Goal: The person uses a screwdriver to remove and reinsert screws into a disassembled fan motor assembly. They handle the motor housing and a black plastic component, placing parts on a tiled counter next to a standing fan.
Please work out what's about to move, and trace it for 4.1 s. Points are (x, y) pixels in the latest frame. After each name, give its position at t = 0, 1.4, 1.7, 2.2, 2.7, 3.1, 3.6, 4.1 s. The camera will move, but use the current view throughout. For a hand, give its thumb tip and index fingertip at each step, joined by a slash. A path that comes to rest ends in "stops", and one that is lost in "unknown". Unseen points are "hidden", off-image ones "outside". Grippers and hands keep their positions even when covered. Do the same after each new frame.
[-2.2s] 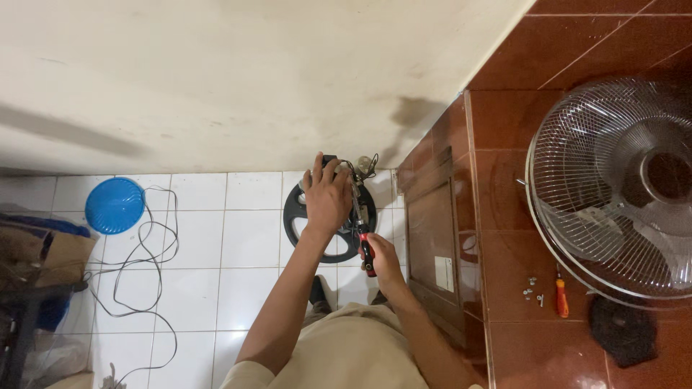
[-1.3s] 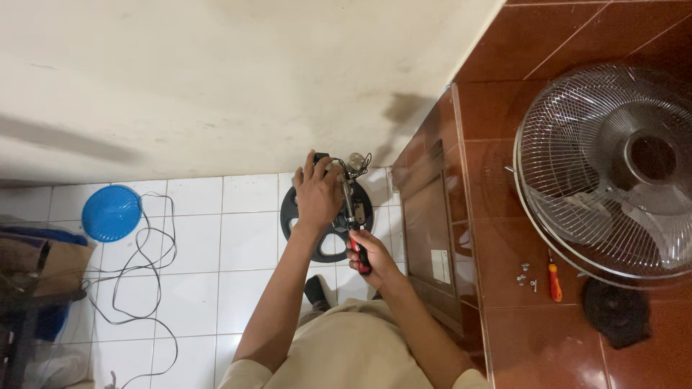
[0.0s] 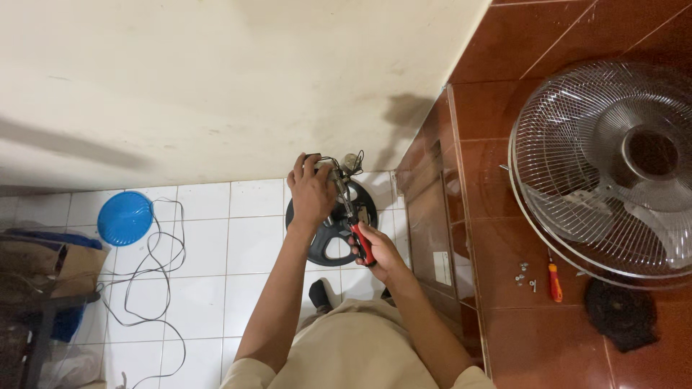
right hand: (363, 224)/(355, 230) (366, 218)/(347, 227) (359, 221)/(351, 229) (360, 219)/(350, 230) (352, 226)/(353, 226) (361, 213)/(340, 227) (354, 215)/(350, 228) (349, 220)/(350, 222)

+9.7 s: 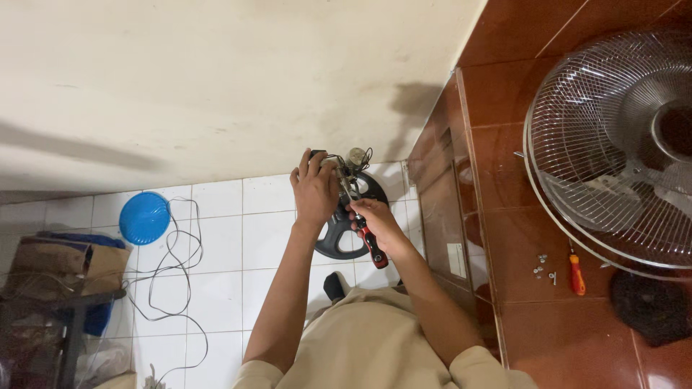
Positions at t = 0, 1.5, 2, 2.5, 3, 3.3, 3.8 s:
red and black screwdriver: (364, 231) (366, 230) (368, 230) (364, 218) stops
right hand: (352, 204)/(350, 211) (351, 202)/(352, 208) (346, 207)/(351, 211) (346, 186)/(345, 187) stops

